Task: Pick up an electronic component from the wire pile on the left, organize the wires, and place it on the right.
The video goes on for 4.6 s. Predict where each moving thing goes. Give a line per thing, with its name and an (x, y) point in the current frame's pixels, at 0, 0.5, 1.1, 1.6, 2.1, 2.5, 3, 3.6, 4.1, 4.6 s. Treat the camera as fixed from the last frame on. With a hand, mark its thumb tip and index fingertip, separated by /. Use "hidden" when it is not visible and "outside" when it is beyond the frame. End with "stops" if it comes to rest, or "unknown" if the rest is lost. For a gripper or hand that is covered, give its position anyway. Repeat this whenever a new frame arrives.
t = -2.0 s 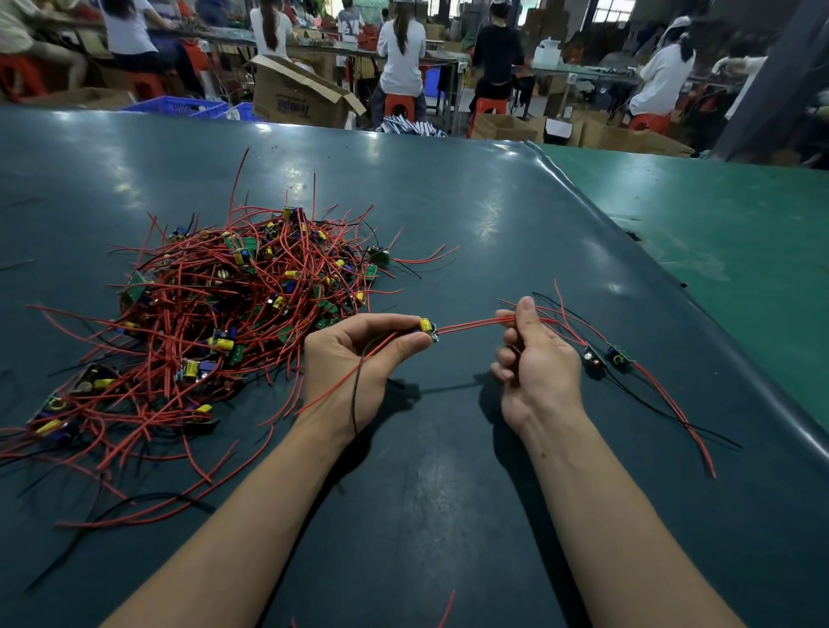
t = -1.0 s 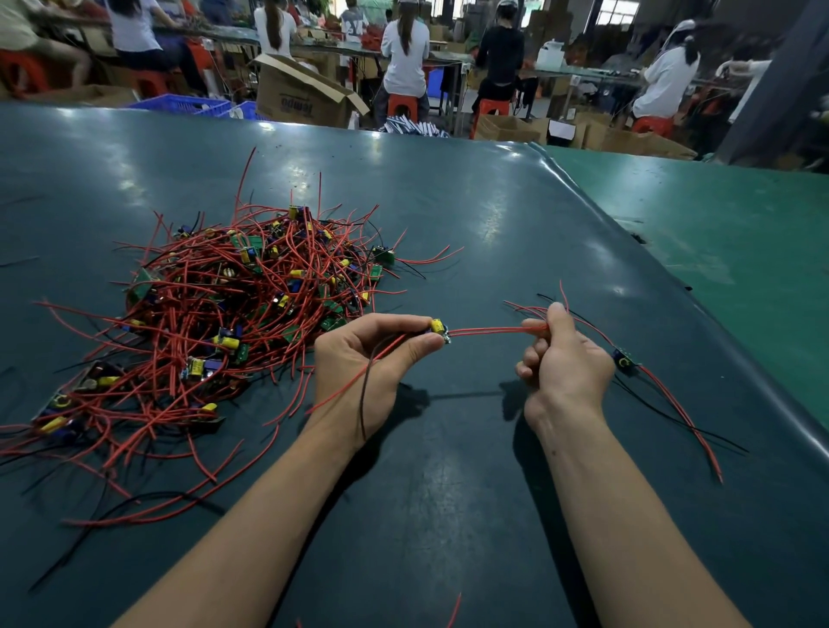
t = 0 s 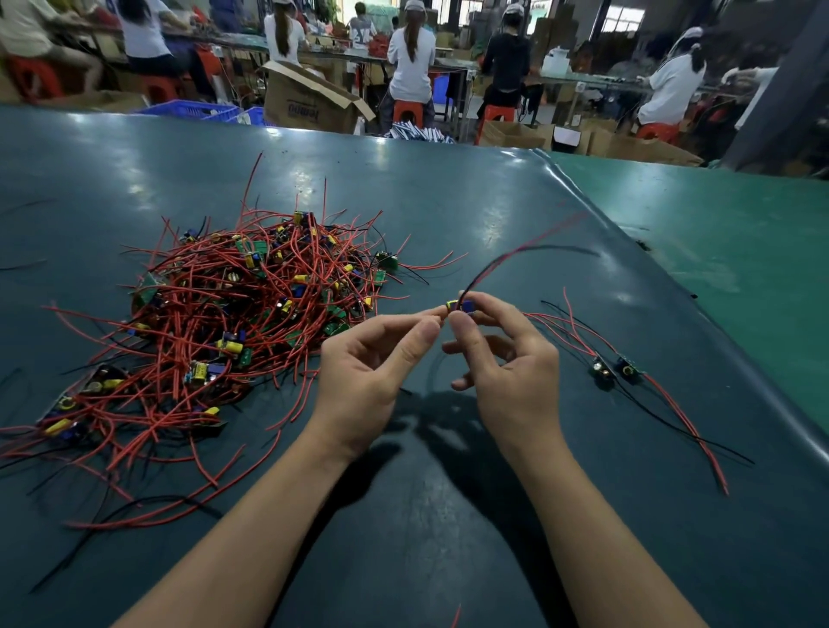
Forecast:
small circuit board with red and black wires: (460, 307) (435, 325) (433, 326) (434, 331) (419, 322) (426, 326) (421, 321) (433, 326) (426, 343) (464, 321)
left hand: (429, 332)/(436, 320) (443, 329)/(442, 334) (437, 336)/(436, 343) (440, 341)/(440, 343) (432, 333)/(427, 336) (431, 336)/(434, 342) (426, 331)/(429, 335) (438, 339)/(437, 344) (417, 328)/(417, 346) (432, 327)/(421, 391)
right hand: (458, 313)/(465, 292) (448, 318)/(431, 305) (489, 312)/(484, 319) (520, 317)/(518, 313) (538, 314)/(531, 306) (540, 310)/(534, 309) (585, 301)/(518, 315) (540, 301)/(539, 302) (390, 391)/(403, 332) (464, 332)/(449, 361)

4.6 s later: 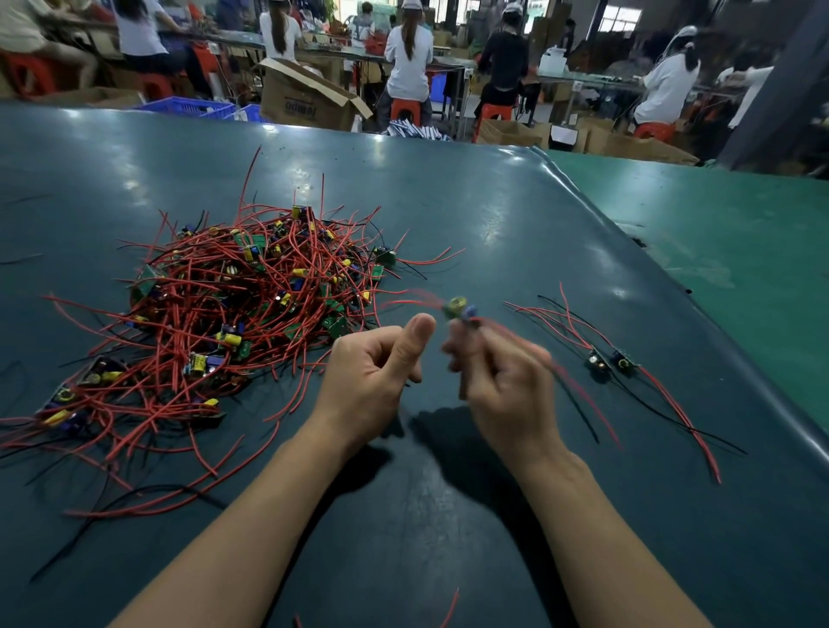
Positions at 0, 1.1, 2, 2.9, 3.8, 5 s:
small circuit board with red and black wires: (460, 311) (569, 347) stops
small circuit board with red and black wires: hidden hidden (474, 327) (423, 325) (417, 325) (433, 335)
left hand: (429, 316)/(418, 381) (318, 294)/(307, 297) (391, 314)/(368, 316) (384, 314)/(403, 313) (424, 333)/(415, 318) (437, 345)/(429, 335)
right hand: (460, 322)/(445, 351) (516, 310)/(492, 331) (470, 314)/(471, 309) (448, 325)/(450, 320) (436, 328)/(436, 331) (536, 311)/(529, 301)

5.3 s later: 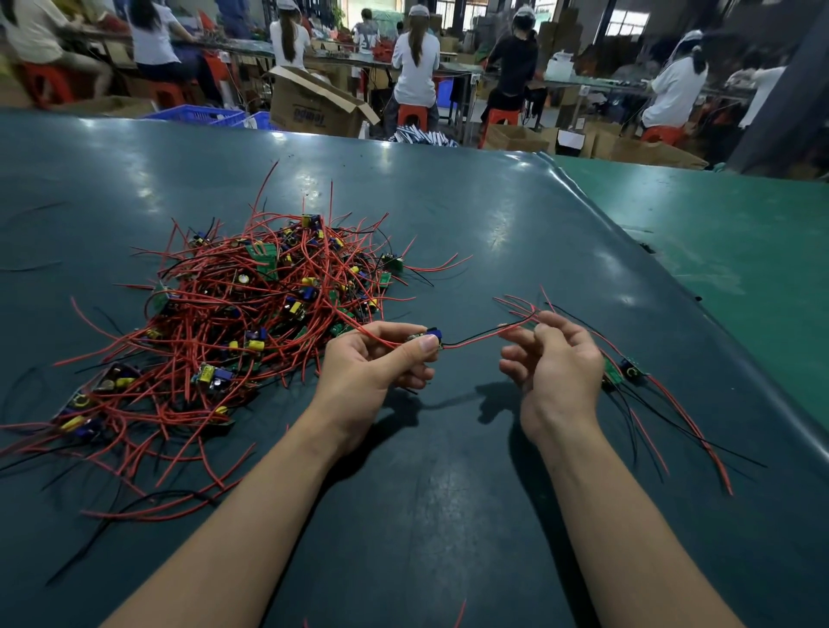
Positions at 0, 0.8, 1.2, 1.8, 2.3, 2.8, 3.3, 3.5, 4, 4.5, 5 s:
small circuit board with red and black wires: (429, 337) (423, 331) (402, 311) (436, 359) (447, 373) (431, 359) (437, 364) (432, 359) (438, 372) (443, 382) (423, 349)
left hand: (431, 343)/(425, 334) (428, 338)/(421, 329) (413, 316)/(414, 305) (458, 359)/(425, 358) (455, 358)/(443, 380) (443, 343)/(432, 364) (448, 350)/(436, 370) (441, 343)/(429, 362) (456, 360)/(440, 379) (462, 370)/(442, 386) (428, 331)/(418, 355)
right hand: (540, 328)/(542, 317) (539, 311)/(521, 320) (511, 329)/(514, 308) (441, 337)/(430, 347) (456, 325)/(460, 333) (466, 320)/(474, 335) (550, 303)/(543, 317) (469, 322)/(451, 338) (490, 318)/(478, 327) (520, 316)/(517, 327) (552, 305)/(534, 323)

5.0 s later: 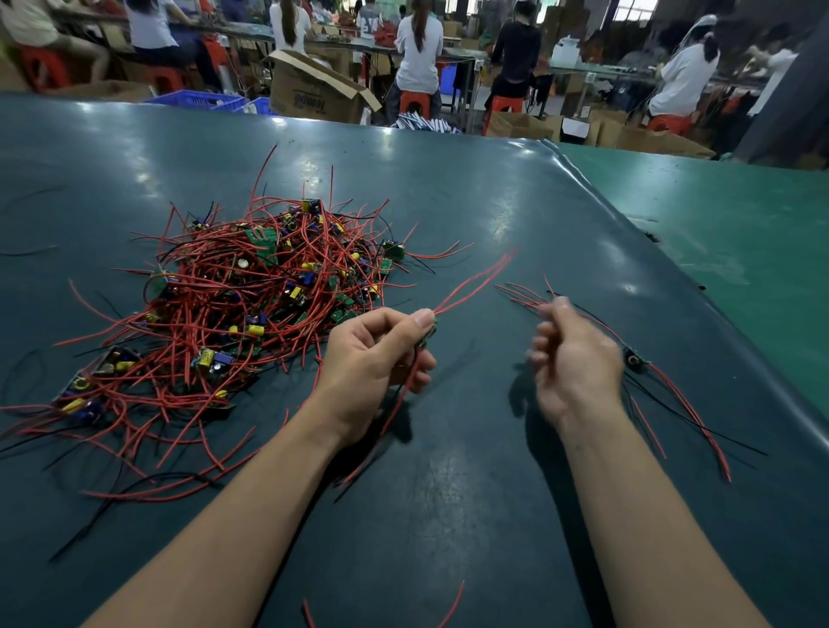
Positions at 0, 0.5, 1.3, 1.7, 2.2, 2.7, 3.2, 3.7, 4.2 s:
small circuit board with red and black wires: (425, 334) (439, 346) (497, 310) (551, 325) (621, 345) stops
small circuit board with red and black wires: hidden hidden hidden hidden hidden (356, 317) (474, 322) (431, 327) (439, 334)
left hand: (430, 317)/(419, 341) (440, 328)/(453, 317) (376, 298)/(376, 298) (328, 294)/(330, 286) (325, 296)/(316, 284) (354, 323)/(346, 318) (448, 342)/(442, 343) (434, 329)/(434, 326) (436, 340)/(440, 325)
right hand: (556, 293)/(537, 311) (440, 325)/(432, 354) (502, 306)/(508, 327) (623, 306)/(603, 333) (584, 315)/(569, 331) (558, 309)/(547, 327) (473, 309)/(474, 311) (455, 316)/(444, 316) (451, 318)/(445, 329)

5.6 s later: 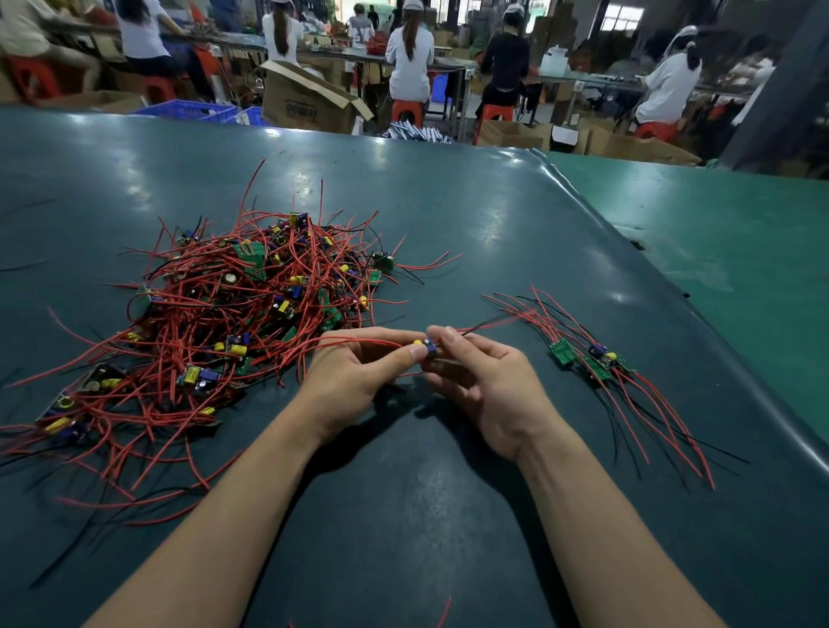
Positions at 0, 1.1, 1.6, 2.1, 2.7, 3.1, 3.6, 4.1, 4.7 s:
small circuit board with red and black wires: (425, 347) (424, 352) (429, 351) (422, 346) (417, 335) (423, 337) (470, 321) (432, 369) (434, 362)
left hand: (421, 352)/(426, 340) (419, 359)/(424, 350) (423, 357)/(426, 346) (416, 347)/(419, 339) (418, 340)/(411, 332) (447, 354)/(426, 330) (340, 281)/(376, 312) (445, 362)/(438, 376) (439, 348)/(433, 380)
right hand: (439, 335)/(425, 338) (528, 302)/(513, 316) (436, 338)/(430, 344) (540, 320)/(524, 328) (416, 348)/(427, 314) (416, 351)/(414, 325) (473, 319)/(459, 316) (423, 357)/(421, 354) (437, 345)/(406, 337)

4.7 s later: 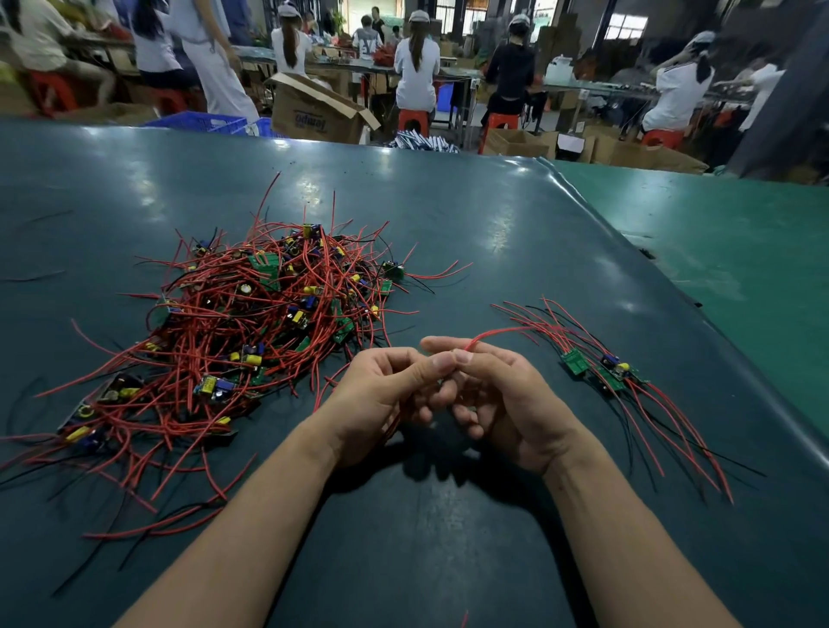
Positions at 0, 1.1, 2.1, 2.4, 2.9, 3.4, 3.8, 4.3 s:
small circuit board with red and black wires: (447, 373) (447, 371) (425, 339) (438, 378) (490, 336) (592, 355) stops
left hand: (453, 360)/(446, 391) (464, 382)/(437, 395) (426, 333)/(432, 358) (437, 354)/(429, 389) (406, 357)/(414, 363) (330, 316)/(319, 299) (322, 316)/(306, 311) (383, 331)/(384, 317)
right hand: (451, 356)/(420, 348) (445, 350)/(443, 378) (539, 298)/(514, 339) (444, 352)/(441, 414) (484, 316)/(488, 366) (565, 314)/(539, 336) (521, 315)/(500, 341) (449, 351)/(446, 363)

